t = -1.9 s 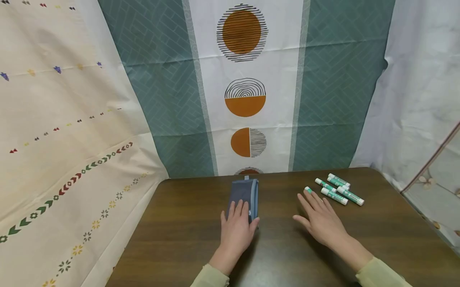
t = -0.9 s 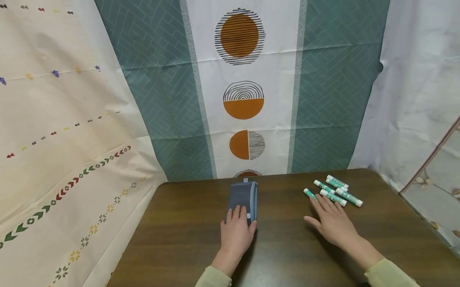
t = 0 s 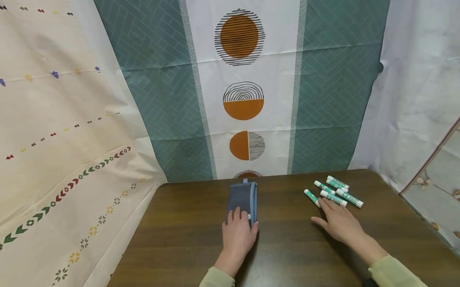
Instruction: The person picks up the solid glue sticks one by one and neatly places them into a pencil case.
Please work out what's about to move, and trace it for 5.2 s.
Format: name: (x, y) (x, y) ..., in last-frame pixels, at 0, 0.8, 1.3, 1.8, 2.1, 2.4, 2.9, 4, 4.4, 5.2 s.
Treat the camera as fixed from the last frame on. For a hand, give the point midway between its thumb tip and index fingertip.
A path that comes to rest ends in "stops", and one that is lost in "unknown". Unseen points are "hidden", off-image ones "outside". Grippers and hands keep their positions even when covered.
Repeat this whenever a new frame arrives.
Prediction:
green and white glue stick: (312, 198) (312, 198) (312, 198) (312, 198) (312, 198) (310, 199) (309, 198) (305, 198) (299, 198) (281, 201)
left hand: (248, 220) (247, 221) (244, 222) (245, 231) (246, 233) (248, 230) (250, 226) (248, 221) stops
right hand: (314, 210) (317, 210) (318, 209) (317, 209) (317, 210) (316, 211) (316, 210) (315, 208) (308, 207) (289, 210)

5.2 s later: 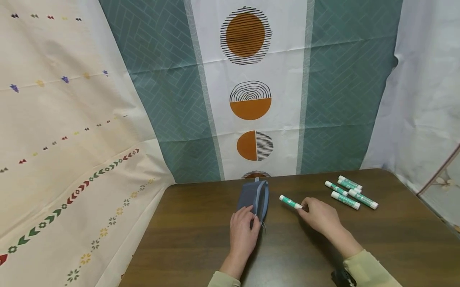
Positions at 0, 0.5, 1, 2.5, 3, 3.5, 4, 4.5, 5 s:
green and white glue stick: (290, 203) (277, 206) (267, 210) (257, 216) (257, 216) (258, 217) (261, 220) stops
right hand: (299, 212) (286, 214) (276, 217) (262, 220) (261, 220) (261, 220) (266, 215) (285, 206) (301, 204)

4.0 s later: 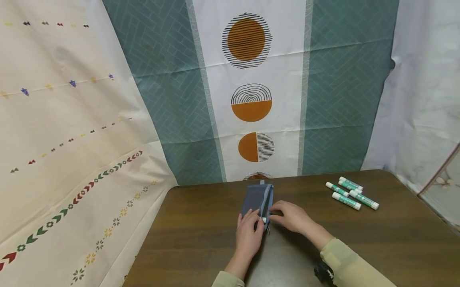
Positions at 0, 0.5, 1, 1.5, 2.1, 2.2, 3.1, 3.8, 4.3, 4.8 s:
right hand: (268, 215) (287, 206) (303, 204) (315, 201) (334, 199) (338, 200) (353, 205) (355, 209) stops

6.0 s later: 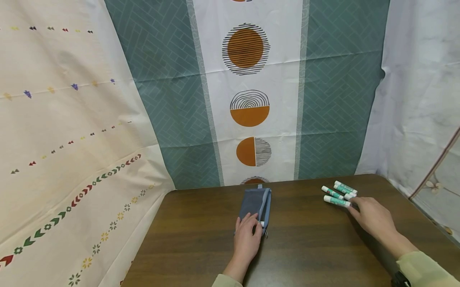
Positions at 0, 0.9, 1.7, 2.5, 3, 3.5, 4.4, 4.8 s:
green and white glue stick: (337, 202) (319, 201) (299, 204) (281, 209) (270, 213) (265, 214) (257, 216) (255, 217)
right hand: (349, 206) (327, 206) (308, 209) (289, 213) (278, 216) (273, 218) (264, 221) (263, 221)

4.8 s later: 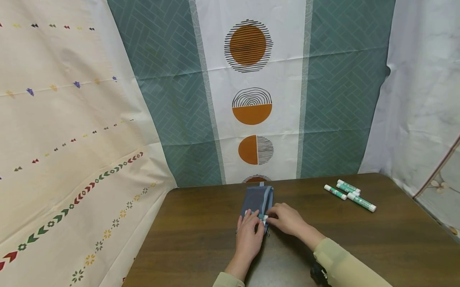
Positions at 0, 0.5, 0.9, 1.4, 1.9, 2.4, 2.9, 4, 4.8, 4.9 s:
right hand: (265, 219) (265, 220) (264, 219) (265, 219) (273, 217) (289, 212) (303, 209) (337, 200) (366, 198) (368, 198)

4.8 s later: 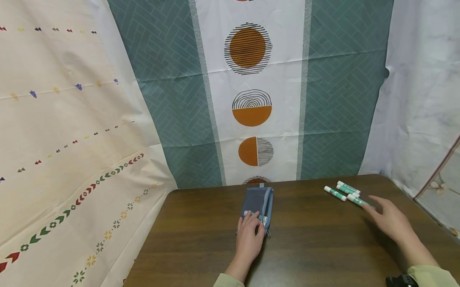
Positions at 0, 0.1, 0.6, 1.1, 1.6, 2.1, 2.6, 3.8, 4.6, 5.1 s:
green and white glue stick: (360, 203) (360, 203) (360, 203) (360, 203) (360, 203) (362, 204) (362, 204) (363, 203) (353, 199) (335, 199)
right hand: (366, 200) (368, 200) (370, 205) (370, 206) (372, 207) (372, 208) (375, 211) (376, 207) (366, 204) (346, 204)

